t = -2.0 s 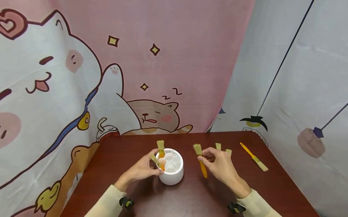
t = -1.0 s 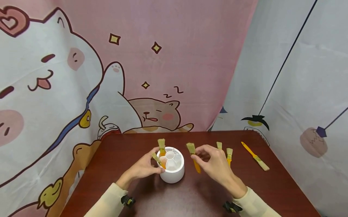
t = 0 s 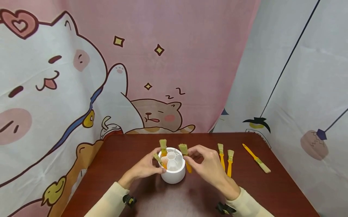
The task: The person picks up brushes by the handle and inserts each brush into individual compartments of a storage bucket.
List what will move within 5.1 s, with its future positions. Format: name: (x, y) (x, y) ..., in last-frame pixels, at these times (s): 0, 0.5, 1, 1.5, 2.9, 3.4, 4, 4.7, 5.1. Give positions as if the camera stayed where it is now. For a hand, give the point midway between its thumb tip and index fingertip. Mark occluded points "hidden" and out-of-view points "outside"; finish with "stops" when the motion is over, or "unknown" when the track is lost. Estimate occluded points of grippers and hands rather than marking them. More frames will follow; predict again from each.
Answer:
orange-handled paint brush: (186, 158) (183, 157) (180, 156) (177, 157) (173, 161) (172, 163) (170, 164) (167, 166) (166, 165)
right hand: (189, 158) (187, 158) (183, 157) (180, 158) (177, 162) (176, 164) (175, 167) (172, 169) (178, 167)

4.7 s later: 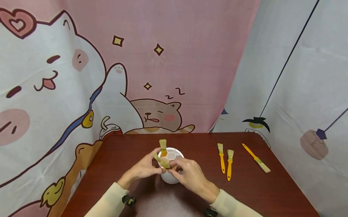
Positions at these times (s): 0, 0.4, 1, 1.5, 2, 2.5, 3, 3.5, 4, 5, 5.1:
orange-handled paint brush: (168, 166) (167, 167) (158, 158) stops
right hand: (172, 170) (178, 167) (193, 161) (204, 156) (215, 155) (225, 151) (228, 151) (226, 152) (225, 152) stops

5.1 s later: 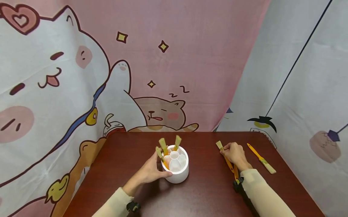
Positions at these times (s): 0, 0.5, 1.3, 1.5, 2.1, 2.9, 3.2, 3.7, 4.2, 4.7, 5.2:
orange-handled paint brush: (226, 156) (225, 155) (223, 154) (222, 154) (219, 154) (212, 158) (211, 159) (209, 159) (204, 160) (199, 160) (193, 160)
right hand: (227, 152) (227, 151) (224, 148) (223, 148) (220, 148) (214, 152) (212, 152) (208, 153) (204, 154) (199, 154) (194, 154)

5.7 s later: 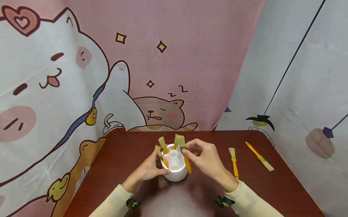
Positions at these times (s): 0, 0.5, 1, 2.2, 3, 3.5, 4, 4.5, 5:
orange-handled paint brush: (185, 154) (180, 154) (177, 154) (173, 157) (173, 161) (168, 163) (166, 159) stops
right hand: (187, 151) (183, 152) (181, 153) (178, 158) (177, 165) (174, 169) (182, 167) (192, 164) (202, 159)

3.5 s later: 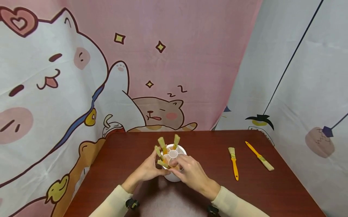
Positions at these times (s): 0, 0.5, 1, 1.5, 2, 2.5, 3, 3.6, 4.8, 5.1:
right hand: (174, 169) (181, 167) (191, 164) (202, 159) (214, 154) (228, 151) (237, 150) (242, 153) (238, 160) (237, 160)

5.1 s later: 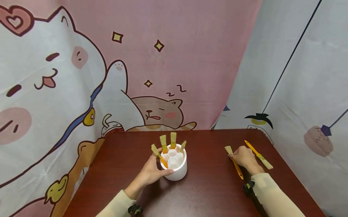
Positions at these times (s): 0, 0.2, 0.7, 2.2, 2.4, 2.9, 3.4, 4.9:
orange-handled paint brush: (234, 162) (235, 161) (235, 161) (223, 161) (222, 160) (216, 161) (211, 162) (194, 159)
right hand: (237, 159) (236, 157) (235, 155) (223, 156) (222, 156) (217, 157) (212, 158) (196, 156)

